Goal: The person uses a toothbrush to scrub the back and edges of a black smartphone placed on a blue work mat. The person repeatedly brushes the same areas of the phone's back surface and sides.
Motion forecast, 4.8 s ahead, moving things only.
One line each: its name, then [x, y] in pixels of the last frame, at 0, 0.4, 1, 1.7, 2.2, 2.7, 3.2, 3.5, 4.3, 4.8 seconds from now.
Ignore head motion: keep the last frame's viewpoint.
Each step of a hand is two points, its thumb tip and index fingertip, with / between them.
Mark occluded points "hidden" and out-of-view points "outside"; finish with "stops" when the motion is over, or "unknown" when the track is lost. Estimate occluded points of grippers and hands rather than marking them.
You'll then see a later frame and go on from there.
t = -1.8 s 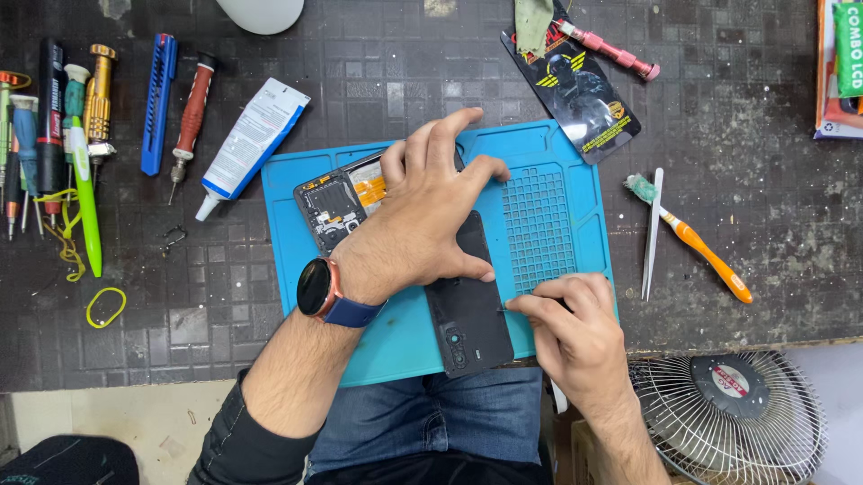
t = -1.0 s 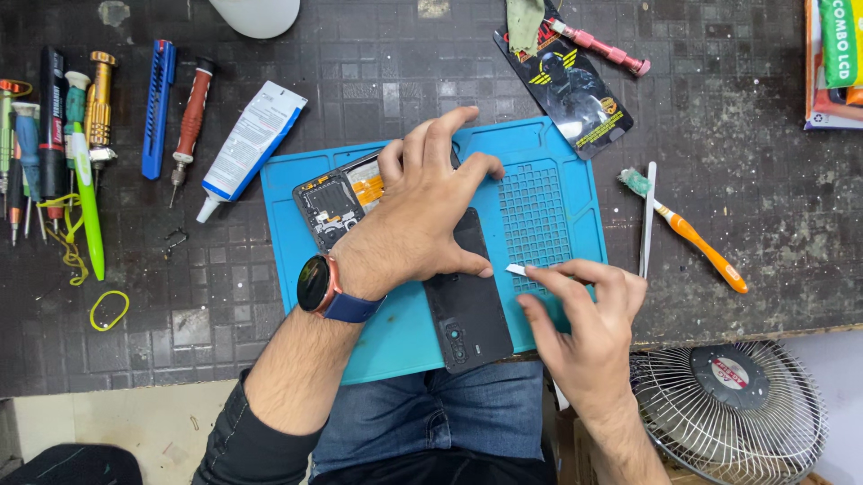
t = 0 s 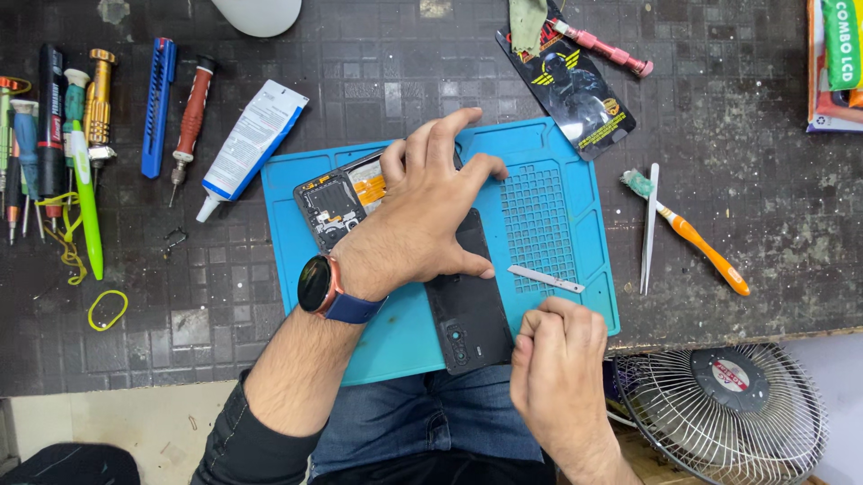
right hand: [524, 337]/[528, 324] [566, 397]/[557, 402] [492, 375]/[503, 311] [496, 377]/[506, 332] [494, 383]/[504, 332] [494, 382]/[505, 330] [504, 342]/[510, 329] [512, 338]/[509, 325] [510, 341]/[508, 329] [503, 336]/[509, 326]

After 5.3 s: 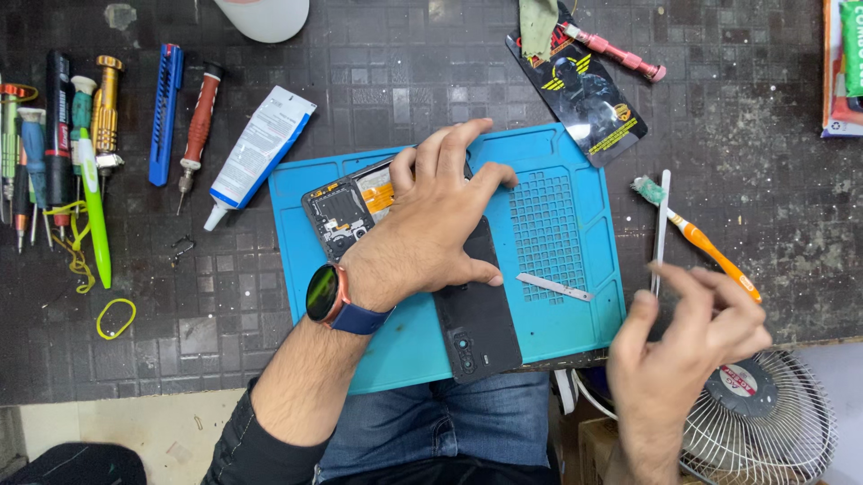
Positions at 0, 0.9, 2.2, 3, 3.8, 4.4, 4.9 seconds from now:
orange and white toothbrush: [696, 237] [787, 203] [553, 373] [563, 381] [557, 376] [560, 396] [558, 376]
left hand: [498, 291]/[514, 182] [497, 283]/[518, 191] [492, 304]/[519, 186] [490, 300]/[517, 187] stops
right hand: [639, 303]/[653, 287] [812, 213]/[814, 194] [571, 442]/[540, 368] [572, 443]/[541, 367] [566, 448]/[535, 358] [572, 446]/[533, 361] [571, 447]/[540, 362]

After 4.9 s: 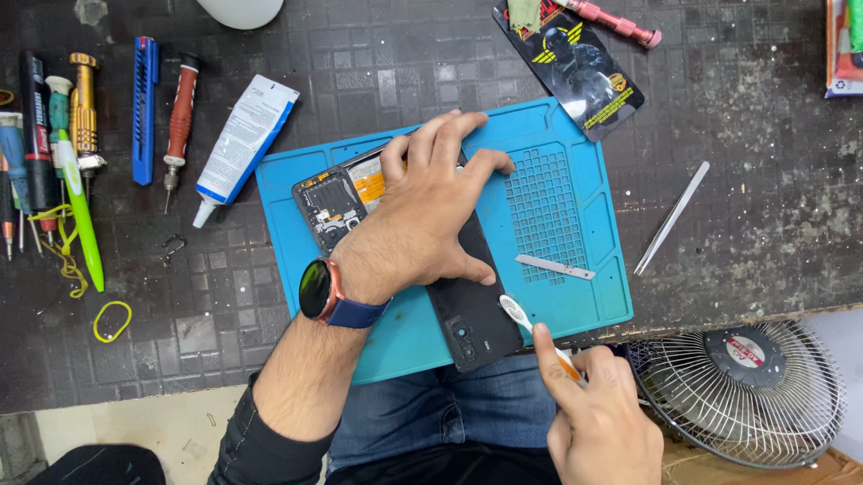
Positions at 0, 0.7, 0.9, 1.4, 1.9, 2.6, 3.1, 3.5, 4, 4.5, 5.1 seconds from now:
orange and white toothbrush: [560, 358] [557, 362] [564, 387] [561, 370] [559, 385] [549, 344] [555, 357] [553, 364] [553, 361] [558, 376] [545, 341]
right hand: [577, 427]/[542, 345] [572, 430]/[538, 348] [568, 418]/[529, 343] [581, 436]/[547, 365] [570, 422]/[531, 345] [565, 409]/[533, 332] [572, 431]/[537, 349] [569, 425]/[535, 342] [563, 419]/[529, 333] [566, 428]/[531, 339] [549, 392]/[520, 302]

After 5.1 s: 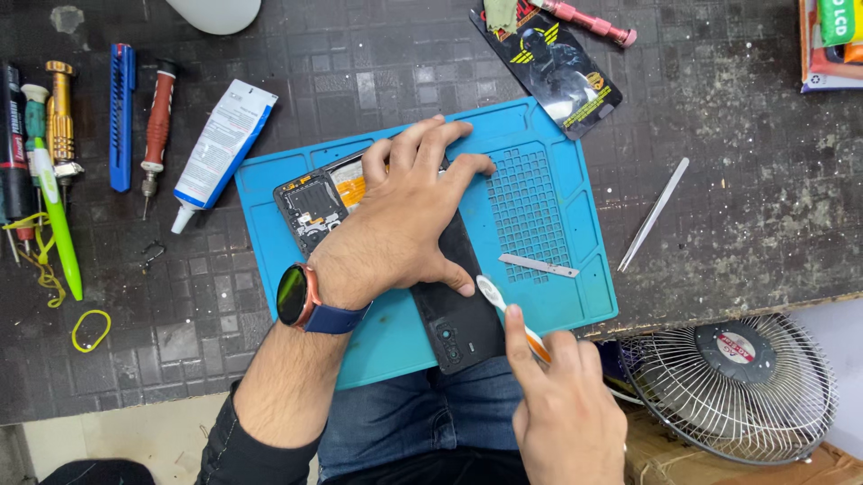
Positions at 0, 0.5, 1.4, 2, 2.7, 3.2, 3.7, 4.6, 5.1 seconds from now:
orange and white toothbrush: [533, 342] [523, 346] [499, 323] [549, 305] [548, 332] [531, 361] [525, 342] [529, 338] [531, 348]
black smartphone back cover: [446, 296] [446, 296] [447, 322] [484, 289] [442, 319] [443, 312] stops
left hand: [464, 299]/[486, 168] [463, 285]/[484, 166] [472, 247]/[482, 174] [491, 220]/[488, 182] [490, 233]/[474, 212] [466, 262]/[468, 228] [440, 259]/[443, 254] [447, 261]/[449, 252] [429, 245]/[448, 164]
right hand: [538, 393]/[507, 304] [533, 398]/[498, 311] [484, 379]/[490, 291] [491, 340]/[551, 282] [512, 340]/[531, 312] [529, 388]/[499, 316] [522, 366]/[490, 289] [525, 360]/[489, 276] [526, 371]/[496, 296]

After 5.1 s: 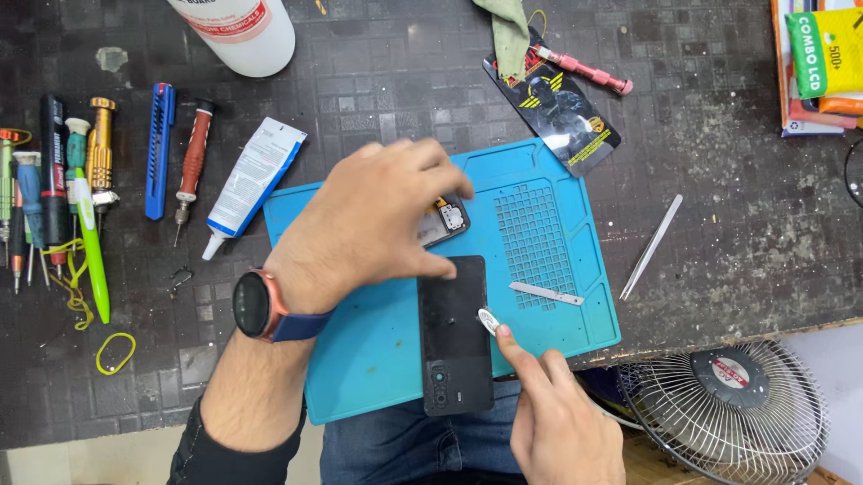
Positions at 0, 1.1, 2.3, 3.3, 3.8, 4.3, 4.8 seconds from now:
orange and white toothbrush: [537, 373] [535, 359] [535, 372] [535, 354] [537, 368] [531, 349] [529, 370]
left hand: [442, 275]/[460, 200] [457, 310]/[486, 189] [451, 318]/[475, 200] [454, 308]/[485, 182] stops
right hand: [533, 396]/[503, 323] [531, 387]/[504, 310] [521, 388]/[501, 320] [522, 373]/[500, 308] [524, 383]/[496, 310] [520, 374]/[499, 310] [515, 381]/[494, 310]

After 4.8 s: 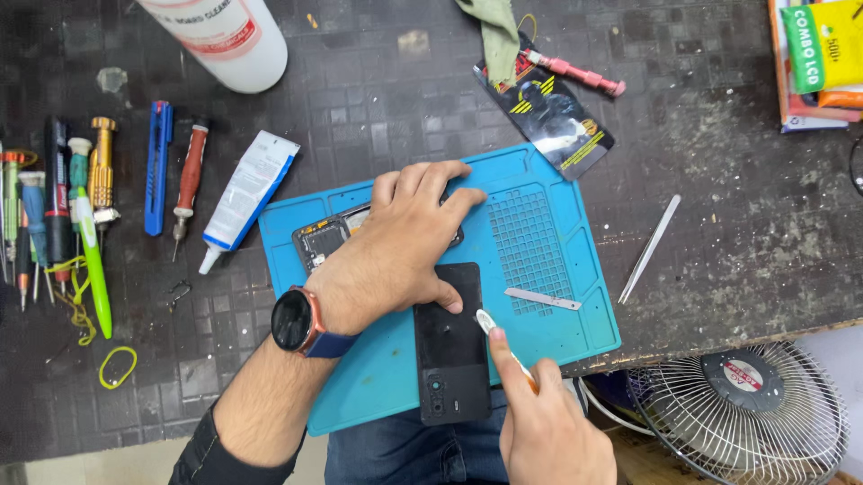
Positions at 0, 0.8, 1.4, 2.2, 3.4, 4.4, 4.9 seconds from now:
orange and white toothbrush: [529, 377] [533, 368] [531, 363] [538, 382] [534, 351] [534, 359] [545, 418]
right hand: [515, 389]/[491, 317] [521, 385]/[491, 313] [519, 382]/[500, 316] [524, 398]/[504, 332] [520, 372]/[499, 305] [520, 380]/[498, 311] [539, 442]/[508, 371]

